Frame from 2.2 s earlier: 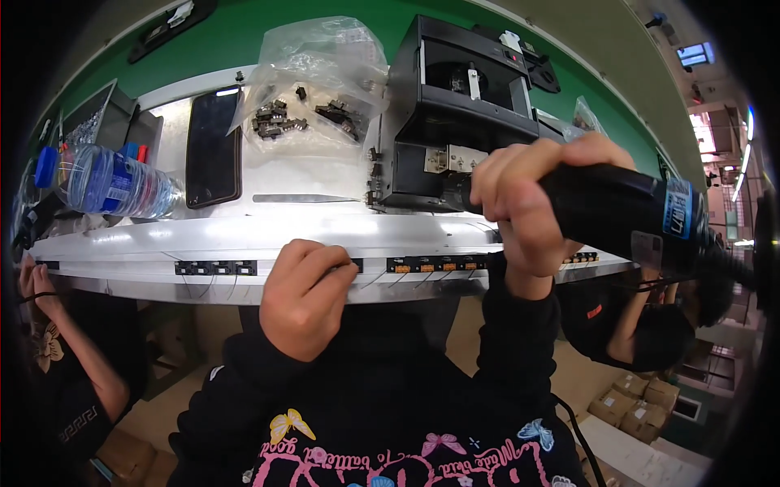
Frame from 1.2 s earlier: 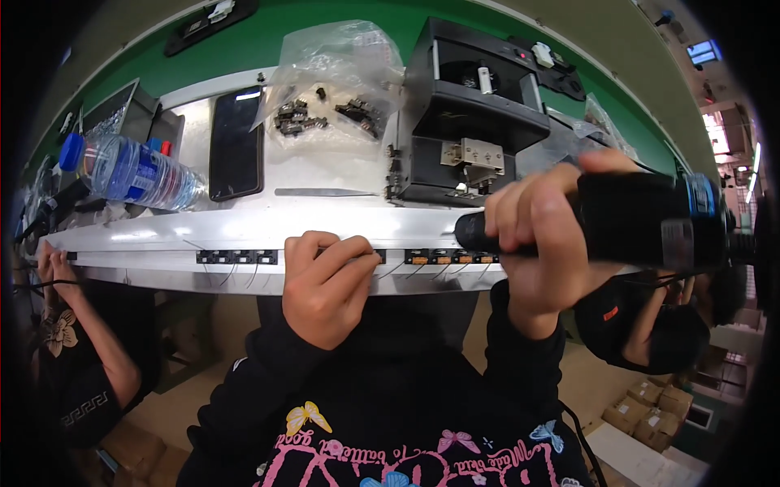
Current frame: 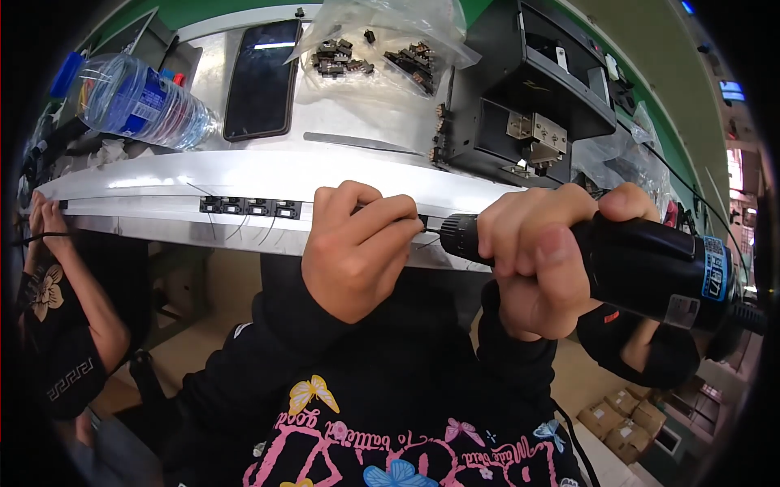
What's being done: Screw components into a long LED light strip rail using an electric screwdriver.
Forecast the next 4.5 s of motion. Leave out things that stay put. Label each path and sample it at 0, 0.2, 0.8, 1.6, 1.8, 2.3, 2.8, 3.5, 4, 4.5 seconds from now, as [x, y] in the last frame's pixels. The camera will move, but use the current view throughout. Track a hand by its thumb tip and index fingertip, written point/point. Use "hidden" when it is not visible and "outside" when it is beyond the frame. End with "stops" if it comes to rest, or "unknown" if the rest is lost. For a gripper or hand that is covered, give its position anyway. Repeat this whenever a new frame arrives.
black electric screwdriver: [603, 259] [602, 264] [565, 297] [684, 281] [684, 205] [674, 201] [608, 252] [598, 256] [654, 278] [656, 274]
strip of four black wired modules: [250, 207] [250, 207] [250, 207] [250, 207] [250, 207] [250, 207] [250, 207] [250, 207] [250, 207] [303, 211]
short strip of black and orange modules: [380, 218] [382, 218] [384, 221] [393, 225] [399, 224] [395, 223] [395, 220] [401, 222] [409, 220] [474, 233]
left hand: [396, 239]/[414, 224] [397, 240]/[415, 226] [399, 245]/[416, 226] [417, 246]/[432, 231] [416, 242]/[425, 229] [406, 239]/[413, 230] [405, 240]/[415, 230] [428, 240]/[424, 233] [422, 250]/[421, 233] [238, 225]/[230, 217]
right hand: [560, 232]/[612, 170] [548, 246]/[610, 190] [532, 297]/[604, 262] [657, 285]/[718, 255] [677, 199]/[718, 156] [622, 137]/[652, 114] [535, 209]/[592, 159] [500, 247]/[561, 191] [651, 273]/[694, 230] [647, 268]/[678, 233]

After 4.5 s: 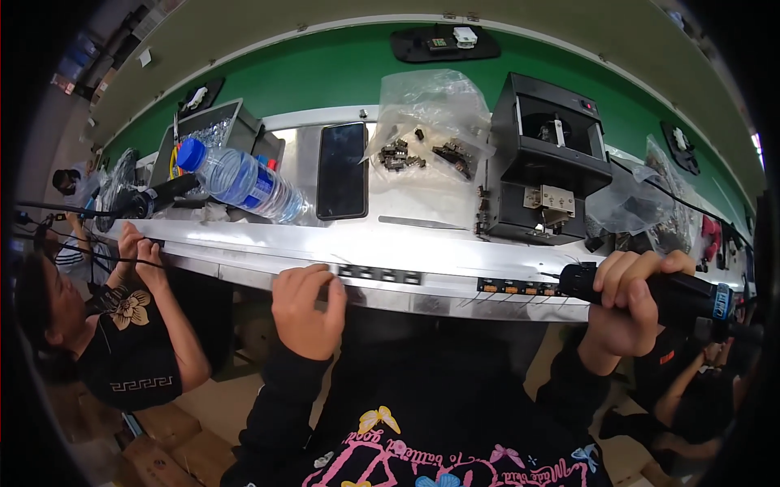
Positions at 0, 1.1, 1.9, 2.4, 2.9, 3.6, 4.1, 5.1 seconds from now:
black electric screwdriver: [648, 293] [655, 322] [535, 307] [537, 310] [583, 333] [588, 338] [606, 332] [650, 216]
strip of four black wired modules: [380, 274] [445, 279] [421, 280] [430, 280] [426, 279] [433, 277] [432, 277] [424, 277]
left hand: [330, 281]/[324, 275] [442, 261]/[449, 248] [439, 321]/[448, 309] [445, 276]/[448, 264] [452, 291]/[468, 280] stops
right hand: [639, 290]/[666, 252] [639, 316]/[665, 286] [472, 330]/[475, 294] [475, 333]/[477, 292] [523, 330]/[560, 284] [527, 334]/[566, 289] [552, 322]/[594, 285] [575, 232]/[587, 166]

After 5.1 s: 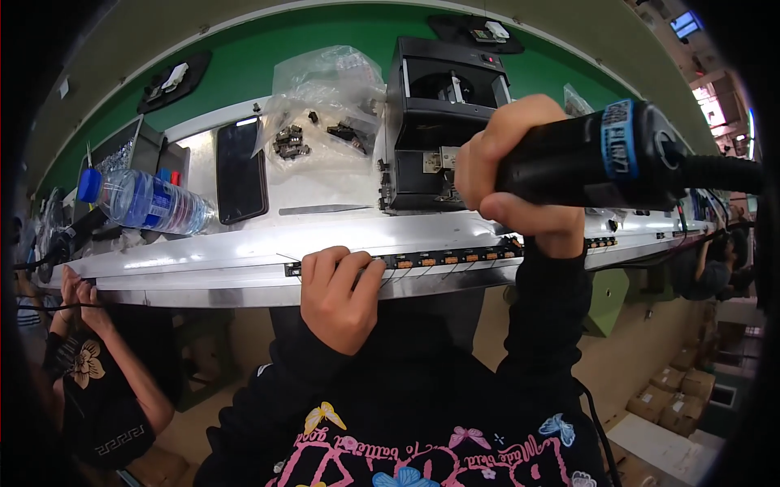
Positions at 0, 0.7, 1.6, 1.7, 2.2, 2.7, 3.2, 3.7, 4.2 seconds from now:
black electric screwdriver: [573, 161] [530, 229] [491, 238] [506, 240] [589, 168] [561, 190] [498, 240] [490, 244] [477, 263]
right hand: [482, 191]/[485, 114] [439, 229]/[488, 161] [399, 261]/[431, 205] [421, 261]/[455, 203] [532, 157]/[575, 105] [481, 182]/[514, 130] [402, 250]/[429, 188] [399, 247]/[419, 191] [384, 267]/[398, 231]

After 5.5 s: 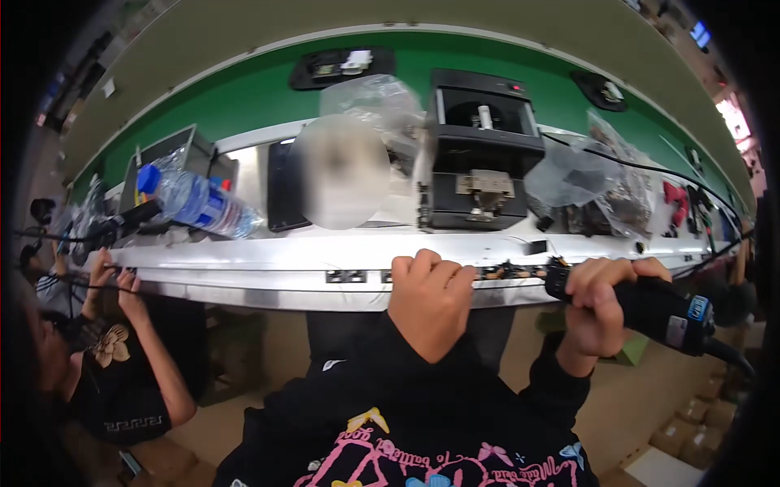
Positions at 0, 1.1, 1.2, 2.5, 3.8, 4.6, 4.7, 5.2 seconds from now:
black electric screwdriver: [634, 302] [637, 306] [637, 307] [627, 312] [658, 367] [661, 404] [661, 406] [663, 413]
strip of four black wired modules: [448, 274] [465, 269] [464, 270] [448, 273] [491, 272] [550, 268] [553, 269] [572, 264]
short strip of black and orange modules: [512, 270] [536, 266] [536, 267] [527, 269] [572, 267] [613, 268] [616, 268] [629, 268]
left hand: [458, 291]/[466, 273] [471, 279]/[488, 266] [469, 278]/[485, 264] [445, 310]/[443, 283] [487, 307]/[500, 275] [532, 297]/[546, 271] [536, 297]/[550, 271] [557, 292]/[570, 267]
right hand: [601, 290]/[642, 252] [611, 288]/[646, 261] [610, 287]/[645, 262] [610, 299]/[642, 268] [641, 350]/[673, 334] [645, 384]/[671, 378] [646, 386]/[672, 380] [647, 394]/[675, 387]

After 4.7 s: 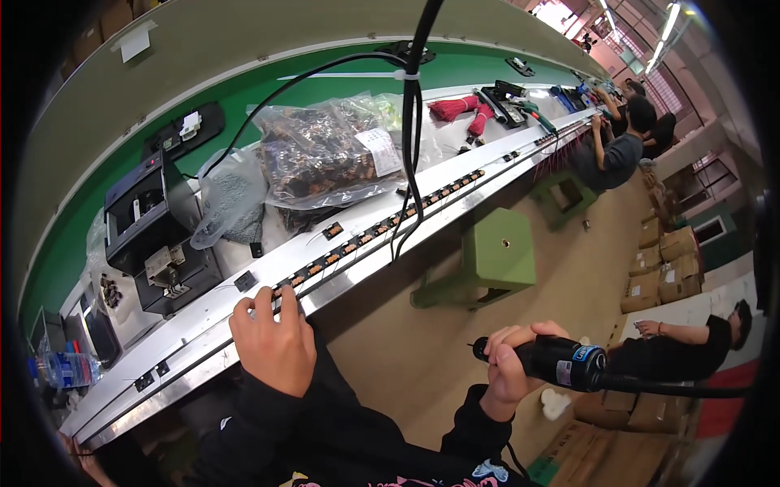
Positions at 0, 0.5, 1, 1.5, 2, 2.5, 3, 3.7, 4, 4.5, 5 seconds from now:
black electric screwdriver: [542, 358] [556, 360] [561, 366] [512, 330] [468, 311] [458, 333] [468, 338] [461, 339] [468, 340] [408, 305] [434, 292]
strip of four black wired modules: [279, 292] [307, 272] [317, 265] [331, 257] stops
strip of three black wired modules: [151, 375] [151, 375] [151, 375] [151, 375] [168, 367] [179, 356] stops
short strip of black and orange modules: [339, 253] [367, 237] [374, 229] [390, 221] stops
long row of black and orange modules: [427, 202] [427, 202] [449, 180] [473, 178] stops
small black square module: [245, 281] [245, 281] [245, 281] [245, 281] [245, 281] [233, 275] [261, 276] [277, 292] [280, 284] [237, 307] [237, 307]
left hand: [296, 321]/[288, 291] [322, 302]/[317, 271] [342, 294]/[330, 265] [234, 357]/[209, 333] [157, 381]/[142, 369] [254, 288]/[250, 282] [272, 293]/[274, 286] [275, 308]/[276, 300] [288, 296]/[283, 274] [111, 327]/[111, 318] [133, 282]/[135, 278]
right hand: [499, 347]/[542, 320] [516, 349]/[557, 321] [524, 352]/[565, 329] [478, 327]/[505, 289] [423, 310]/[451, 276] [418, 325]/[450, 293] [423, 329]/[457, 298] [416, 332]/[448, 299] [433, 327]/[465, 292] [368, 308]/[390, 261] [392, 292]/[412, 252]

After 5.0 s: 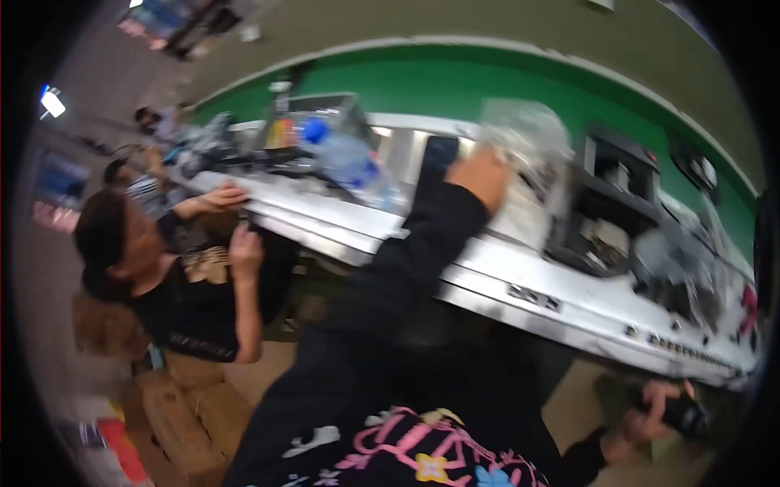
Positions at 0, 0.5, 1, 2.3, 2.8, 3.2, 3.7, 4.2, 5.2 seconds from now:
black electric screwdriver: [674, 409] [658, 402] [651, 395] [655, 302] [634, 317] [609, 344] [661, 264] [652, 299] [621, 308]
left hand: [493, 178]/[494, 175] [538, 311]/[548, 304] [532, 304]/[544, 297] [534, 309]/[544, 299] [535, 309]/[544, 299] [537, 313]/[546, 299] [535, 311]/[545, 302] [529, 312]/[534, 302] [528, 302]/[536, 291]
right hand: [661, 388]/[687, 376] [640, 382]/[673, 364] [625, 375]/[664, 355] [638, 289]/[676, 243] [603, 298]/[648, 275] [560, 324]/[594, 313] [632, 262]/[671, 220] [628, 279]/[672, 228] [580, 289]/[619, 254]

